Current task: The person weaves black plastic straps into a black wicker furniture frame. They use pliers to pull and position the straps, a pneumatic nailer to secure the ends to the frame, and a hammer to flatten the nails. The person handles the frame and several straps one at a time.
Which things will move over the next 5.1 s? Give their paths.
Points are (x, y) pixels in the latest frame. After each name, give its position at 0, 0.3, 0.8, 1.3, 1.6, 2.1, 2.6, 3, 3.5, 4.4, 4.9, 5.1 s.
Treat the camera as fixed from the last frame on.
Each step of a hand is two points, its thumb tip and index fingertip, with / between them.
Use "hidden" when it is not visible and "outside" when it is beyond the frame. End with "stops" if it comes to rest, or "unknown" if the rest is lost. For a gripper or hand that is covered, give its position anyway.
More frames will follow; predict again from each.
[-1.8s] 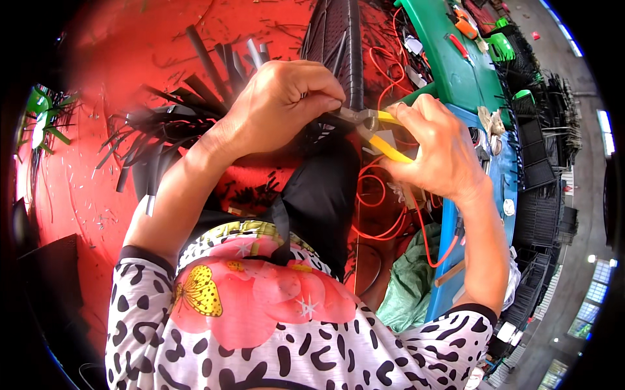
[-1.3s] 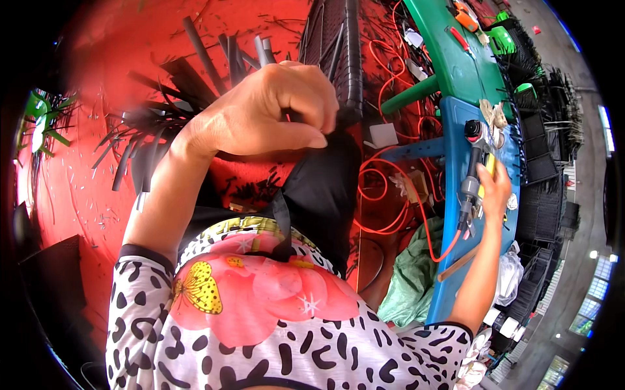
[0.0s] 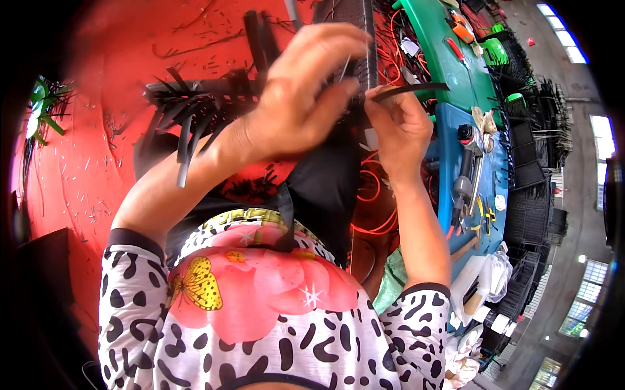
black wicker furniture frame: (337, 97) (332, 91) (337, 95) (339, 97) (335, 97) (337, 106) (344, 112) (348, 117) (354, 120) (341, 117) (335, 104) (334, 105)
black plastic strap: (405, 89) (420, 86) (408, 63) (384, 40) (357, 70) (346, 82) hidden hidden hidden hidden (341, 112) (344, 135)
left hand: (340, 75)/(359, 42) (360, 103)/(376, 85) (334, 119)/(328, 100) (347, 113)/(332, 95) (343, 115)/(329, 100) (325, 112)/(354, 94) (328, 106)/(354, 92) (327, 112)/(358, 99) (319, 121)/(359, 109) (314, 120)/(343, 110) (316, 109)/(344, 96) (318, 108)/(346, 95)
right hand: (365, 103)/(373, 104) (386, 96)/(384, 94) (394, 85)/(385, 95) (379, 50)/(374, 63) (353, 50)/(359, 49) (340, 67)/(349, 67) (333, 74)/(336, 65) (342, 74)/(339, 74) (323, 97)/(314, 104) (352, 60)/(359, 55) (332, 120)/(340, 116) (354, 155)/(364, 154)

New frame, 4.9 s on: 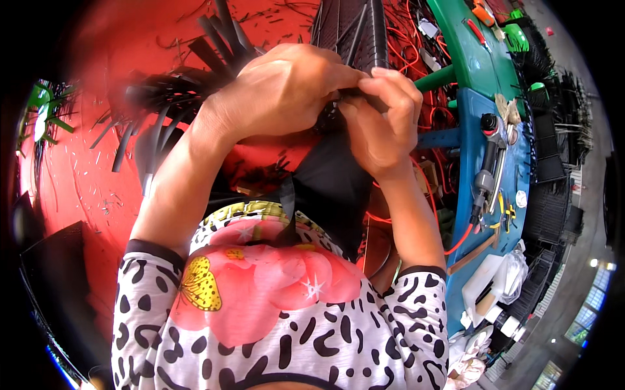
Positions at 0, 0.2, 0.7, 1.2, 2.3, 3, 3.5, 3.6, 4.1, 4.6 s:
black wicker furniture frame: (347, 83) (346, 84) (350, 84) (348, 84) (339, 72) (313, 49) (329, 49) (332, 46) (339, 42) (364, 54)
black plastic strap: (353, 93) (356, 120) (348, 127) (331, 112) (354, 39) hidden hidden hidden hidden hidden
left hand: (325, 89)/(357, 74) (327, 89)/(360, 72) (330, 98)/(355, 77) (327, 97)/(345, 75) (345, 95)/(326, 78) (346, 100)/(348, 90) (351, 105)/(360, 84) (356, 102)/(364, 83) (368, 80)/(374, 65) (360, 63)/(364, 50)
right hand: (344, 101)/(352, 96) (366, 143)/(379, 142) (328, 169)/(346, 170) (333, 135)/(340, 122) (350, 38)/(356, 35) (343, 62)/(354, 63) (371, 59)/(373, 52) (380, 51)/(384, 54) (394, 43)/(389, 41) (468, 140)/(483, 138)

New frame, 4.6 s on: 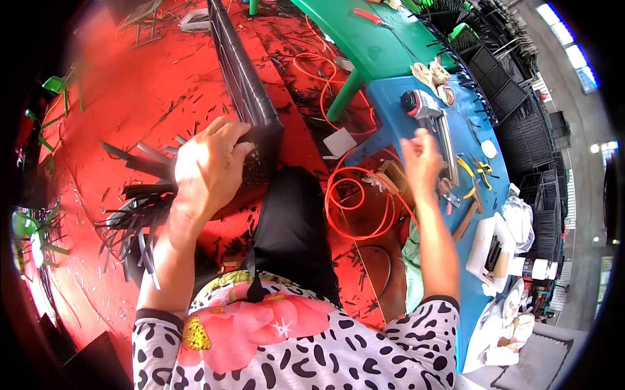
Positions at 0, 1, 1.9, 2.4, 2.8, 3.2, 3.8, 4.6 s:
yellow-handled cutting pliers: (467, 174) (467, 174) (467, 174) (467, 174) (467, 174) (467, 174) (467, 174) (510, 132)
gray pneumatic nailer: (433, 136) (445, 132) (317, 187) (309, 191) (320, 193) (332, 226) (435, 153) (434, 147)
black wicker furniture frame: (246, 132) (223, 128) (229, 130) (228, 129) (231, 135) (231, 127) (251, 156) (246, 150)
left hand: (245, 142)/(245, 127) (265, 144)/(262, 137) (257, 146)/(269, 125) (259, 150)/(271, 131) (263, 147)/(275, 128) (254, 142)/(262, 120) (237, 133)/(233, 106) (238, 126)/(242, 93)
right hand: (403, 139)/(419, 129) (434, 144)/(438, 141) (364, 258)/(361, 238) (367, 256)/(365, 232) (358, 250)/(357, 184) (385, 253)/(378, 240) (423, 146)/(447, 130) (504, 150)/(506, 145)

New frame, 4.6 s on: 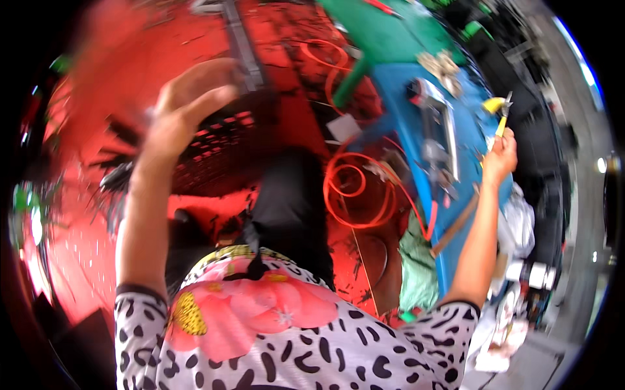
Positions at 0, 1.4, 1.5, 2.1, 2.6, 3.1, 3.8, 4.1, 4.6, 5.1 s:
yellow-handled cutting pliers: (502, 113) (295, 107) (287, 105) (276, 96) (466, 123) (435, 182) stops
black wicker furniture frame: (234, 112) (230, 110) (230, 112) (229, 114) (227, 114) (227, 114) (210, 115) (221, 124) stops
black plastic strap: hidden (237, 80) (238, 83) (235, 90) (230, 205) hidden hidden hidden hidden hidden
black plastic strap: hidden hidden hidden hidden hidden hidden (239, 126) (252, 151) (251, 107) (246, 100)
left hand: (227, 88)/(234, 62) (230, 97)/(223, 53) (227, 99)/(223, 55) (223, 103)/(222, 54) (215, 87)/(214, 49) (204, 82)/(213, 46) (242, 117)/(235, 111) (256, 138)/(247, 130) (251, 140)/(240, 132) (246, 140)/(242, 122)
right hand: (496, 132)/(498, 128) (342, 132)/(324, 83) (337, 131)/(315, 81) (338, 95)/(297, 74) (452, 128)/(468, 123) (299, 98)/(305, 60) (259, 89)/(252, 113) (272, 101)/(274, 133) (237, 73)/(246, 84) (233, 92)/(245, 87)

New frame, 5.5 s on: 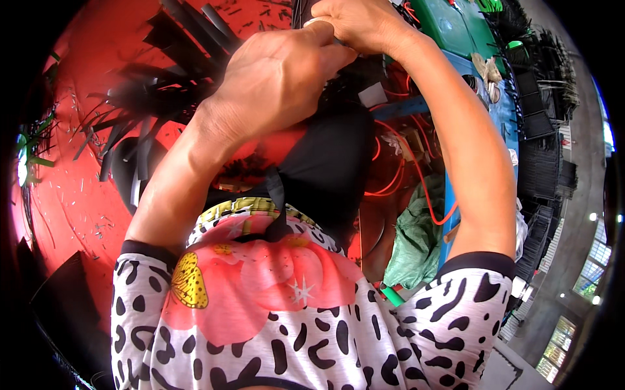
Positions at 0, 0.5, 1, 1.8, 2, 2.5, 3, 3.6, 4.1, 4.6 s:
black wicker furniture frame: (332, 68) (360, 75) (369, 76) (374, 75) (376, 79) (353, 61) (346, 61) stops
black plastic strap: hidden hidden hidden hidden hidden (342, 87) (344, 71) (343, 54) (347, 46) hidden
left hand: (318, 69)/(342, 51) (324, 68)/(352, 55) (327, 77)/(360, 66) (323, 80)/(358, 69) (323, 79)/(357, 67) (328, 74)/(353, 61) (321, 68)/(343, 51) (319, 76)/(331, 41) (334, 82)/(344, 61) (333, 70)/(341, 52)
right hand: (315, 23)/(330, 29) (344, 33)/(345, 28) (343, 53)/(326, 62) (337, 68)/(316, 70) (330, 64)/(307, 68) (339, 109)/(346, 94) (343, 99)/(347, 97) (354, 64)/(359, 59) (355, 62)/(354, 56) (348, 102)/(386, 59)

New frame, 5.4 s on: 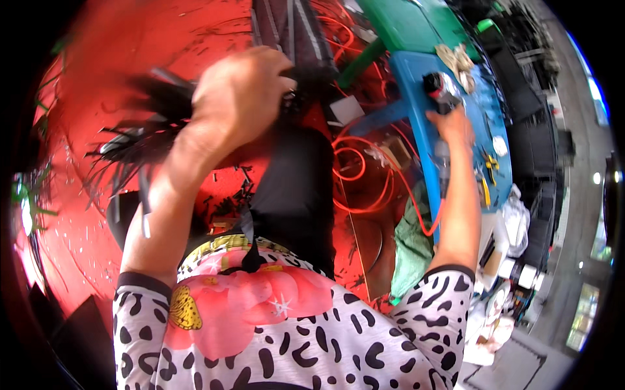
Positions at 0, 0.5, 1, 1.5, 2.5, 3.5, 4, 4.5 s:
yellow-handled cutting pliers: (483, 185) (483, 185) (483, 185) (483, 185) (483, 185) (496, 179) (401, 117) (336, 106)
gray pneumatic nailer: (445, 122) (467, 120) (417, 112) (411, 108) (439, 128) (454, 119) stops
black wicker furniture frame: (283, 78) (269, 68) (261, 68) (259, 67) (267, 109) (279, 110) (270, 96) (270, 90)
left hand: (288, 77)/(282, 65) (283, 83)/(287, 65) (284, 75)/(297, 60) (287, 77)/(302, 62) (260, 102)/(272, 85) (251, 105)/(257, 81) (264, 92)/(279, 66) (266, 99)/(289, 73)
right hand: (429, 110)/(451, 111) (450, 130)/(456, 125) (402, 193)/(401, 172) (405, 189)/(401, 171) (429, 116)/(452, 109) (477, 169)/(494, 169) (377, 126)/(404, 90) (352, 121)/(366, 79)

